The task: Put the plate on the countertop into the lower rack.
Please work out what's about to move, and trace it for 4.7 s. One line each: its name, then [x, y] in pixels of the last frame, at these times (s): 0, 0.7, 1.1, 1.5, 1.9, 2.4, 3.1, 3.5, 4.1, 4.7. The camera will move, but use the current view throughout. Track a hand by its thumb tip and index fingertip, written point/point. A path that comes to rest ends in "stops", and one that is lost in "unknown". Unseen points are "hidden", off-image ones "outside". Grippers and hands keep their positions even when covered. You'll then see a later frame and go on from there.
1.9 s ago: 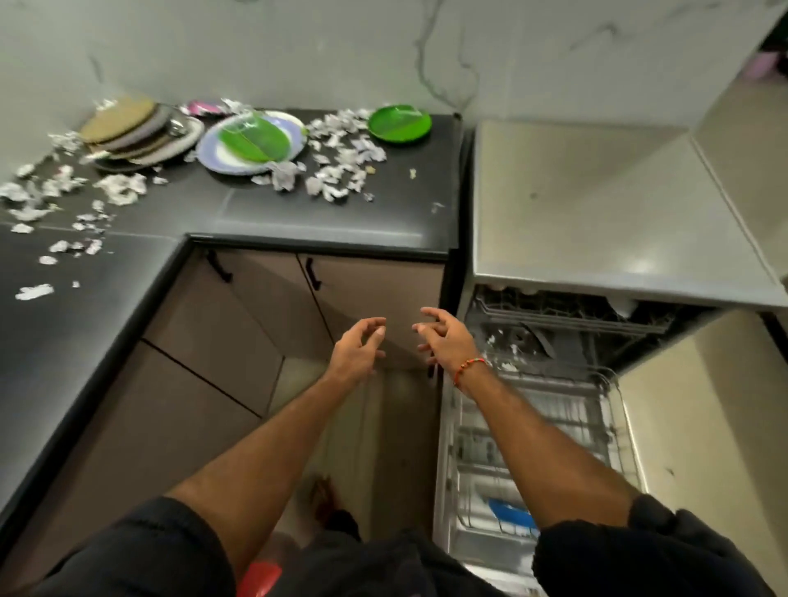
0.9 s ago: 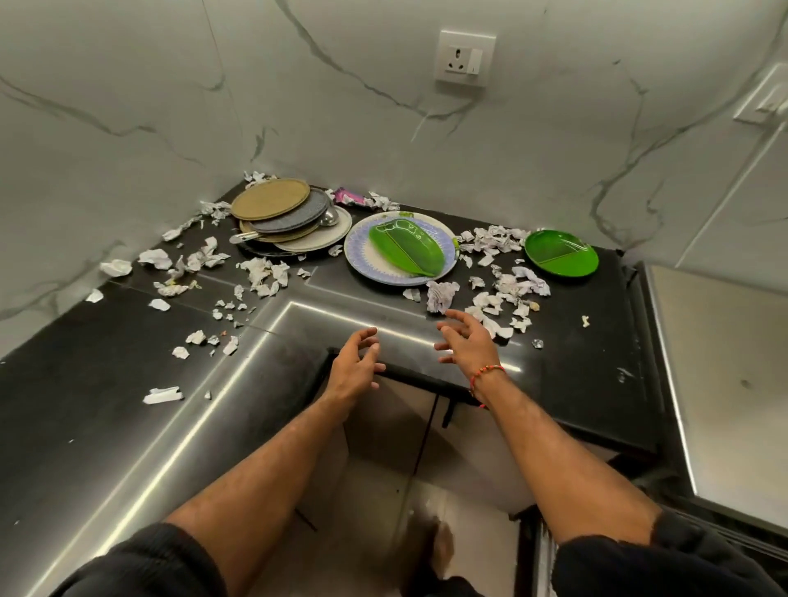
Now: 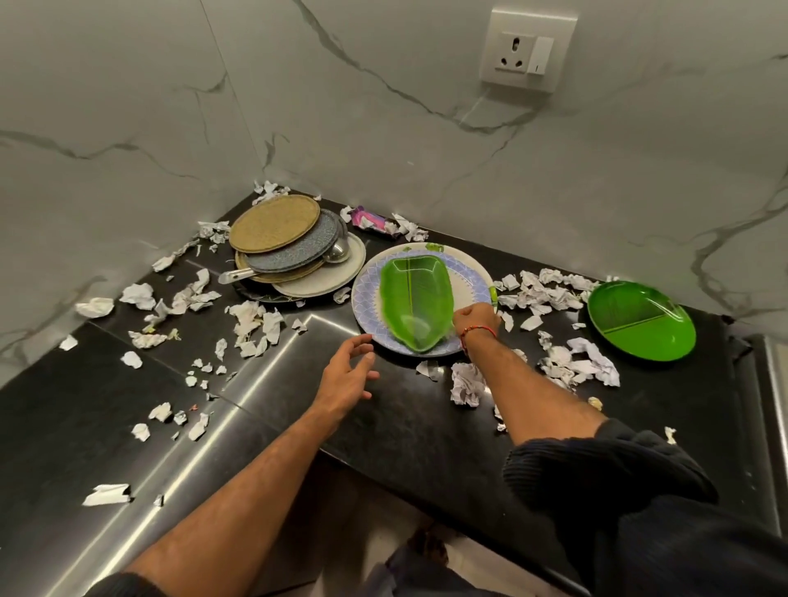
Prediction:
green leaf-shaped plate: [416, 300] [406, 294] [373, 360] [436, 501] outside outside outside outside outside outside
left hand: [370, 354]/[373, 337] [305, 422]/[312, 401] [307, 365]/[296, 349] [375, 446]/[383, 434] outside/[557, 588] outside outside outside outside outside
right hand: [462, 319]/[461, 319] [415, 318]/[429, 316] [424, 401]/[420, 396] [510, 565]/[506, 551] outside outside outside outside outside outside

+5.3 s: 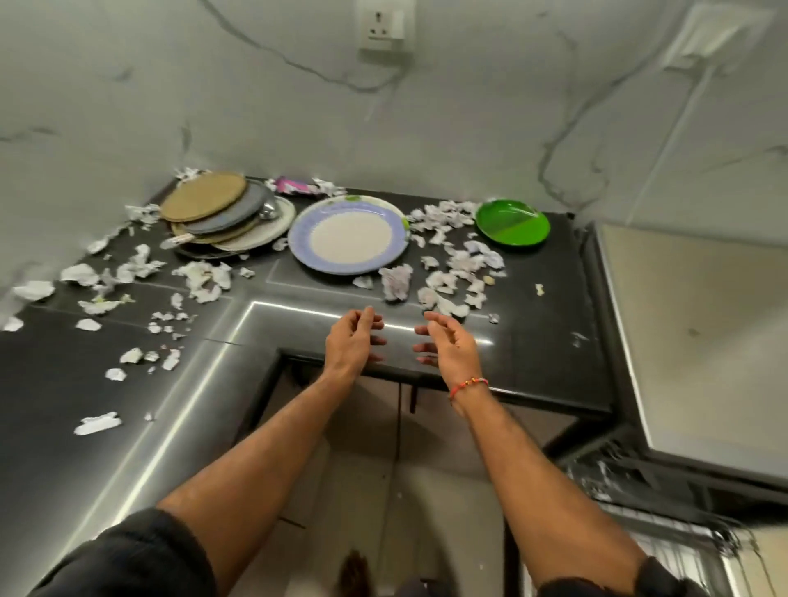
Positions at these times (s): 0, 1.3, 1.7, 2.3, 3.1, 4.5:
white plate with blue rim: [348, 238] [359, 243] [369, 201] [498, 348] outside outside
left hand: [365, 308]/[374, 318] [311, 257]/[311, 255] [299, 239]/[287, 231] [419, 301]/[429, 305] outside outside
right hand: [427, 324]/[421, 316] [399, 250]/[406, 248] [417, 219]/[426, 202] [584, 389]/[585, 373] outside outside

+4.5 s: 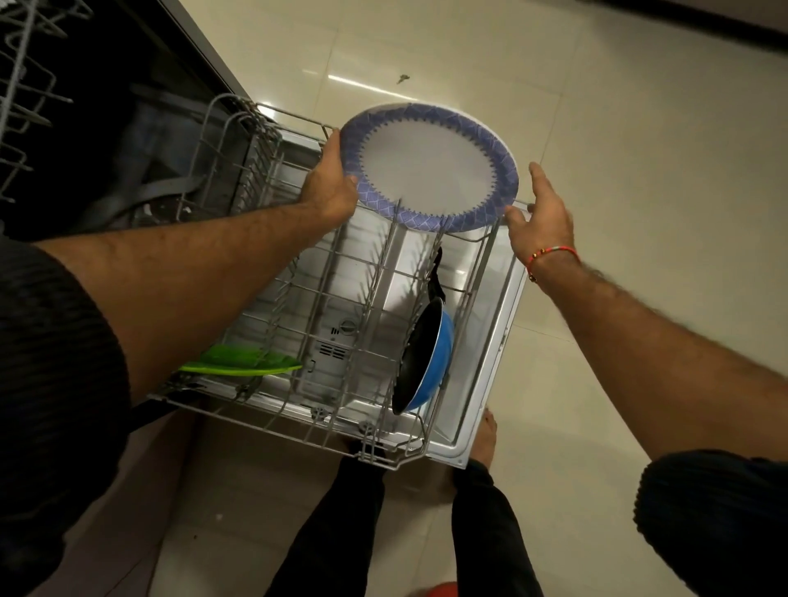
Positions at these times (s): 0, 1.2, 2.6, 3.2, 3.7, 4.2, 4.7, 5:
white plate with leaf print: hidden hidden hidden hidden hidden [467, 190] [416, 205] [408, 212]

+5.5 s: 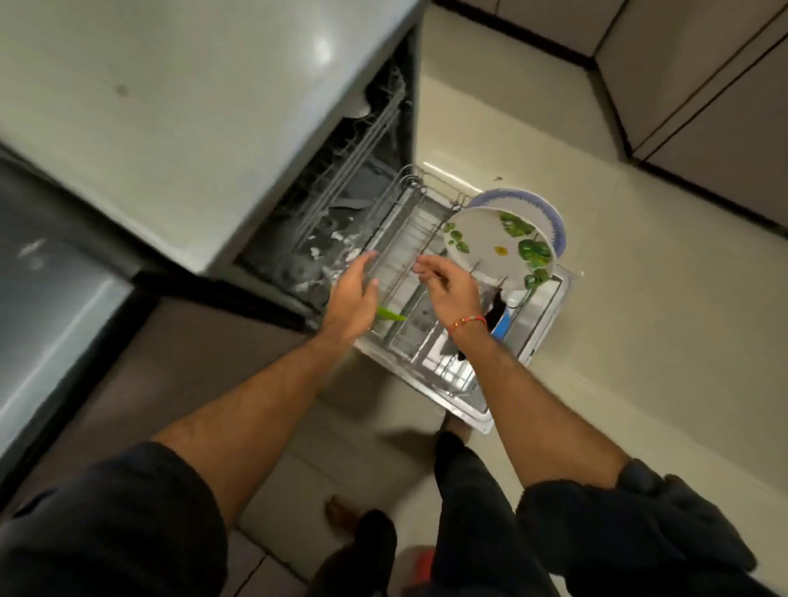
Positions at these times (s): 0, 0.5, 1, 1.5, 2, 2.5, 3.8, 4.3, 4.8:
small round green plate: outside outside outside outside outside outside [373, 295] [373, 290] [372, 281]
left hand: [365, 286]/[365, 258] outside outside outside outside outside [339, 275]/[335, 272] [346, 262]/[345, 275] [355, 272]/[349, 262]
right hand: [422, 282]/[409, 269] outside outside outside outside outside [384, 308]/[394, 303] [378, 298]/[384, 302] [383, 294]/[388, 287]

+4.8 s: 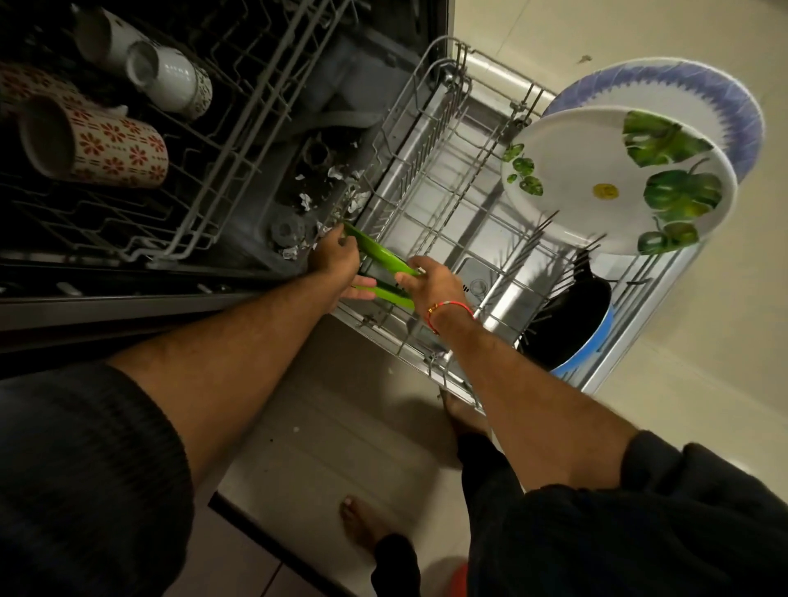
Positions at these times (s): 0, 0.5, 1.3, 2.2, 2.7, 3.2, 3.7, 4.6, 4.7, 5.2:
left hand: [350, 242]/[342, 224] [336, 266]/[334, 243] unknown
right hand: [399, 278]/[407, 263] [433, 317]/[424, 290] unknown

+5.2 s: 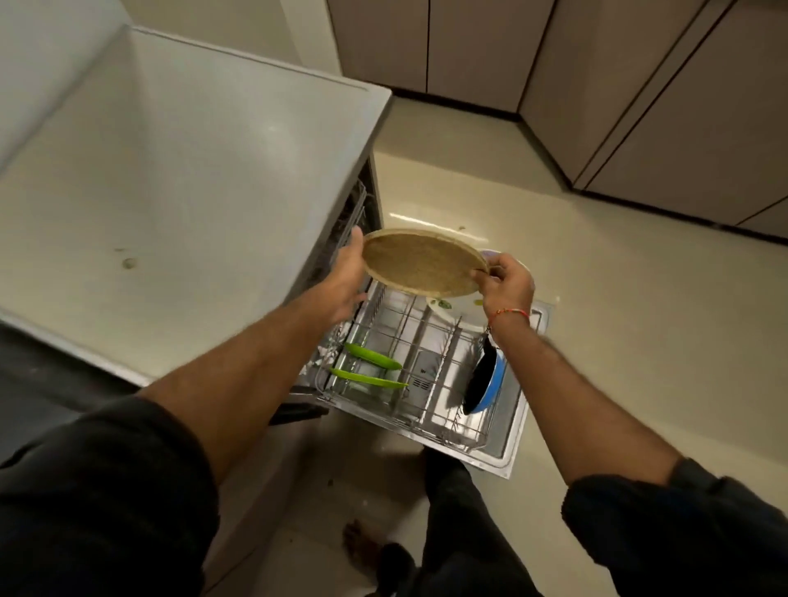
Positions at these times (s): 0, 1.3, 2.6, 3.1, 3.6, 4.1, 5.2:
tan speckled plate: [425, 262] [402, 282] hidden hidden hidden hidden hidden
grey speckled plate: outside outside outside outside outside outside [289, 434]
left hand: [363, 227]/[369, 246] [362, 284]/[358, 286] outside outside outside outside [190, 454]/[188, 451]
right hand: [470, 278]/[473, 268] [438, 313]/[432, 297] outside outside outside outside [370, 412]/[365, 393]

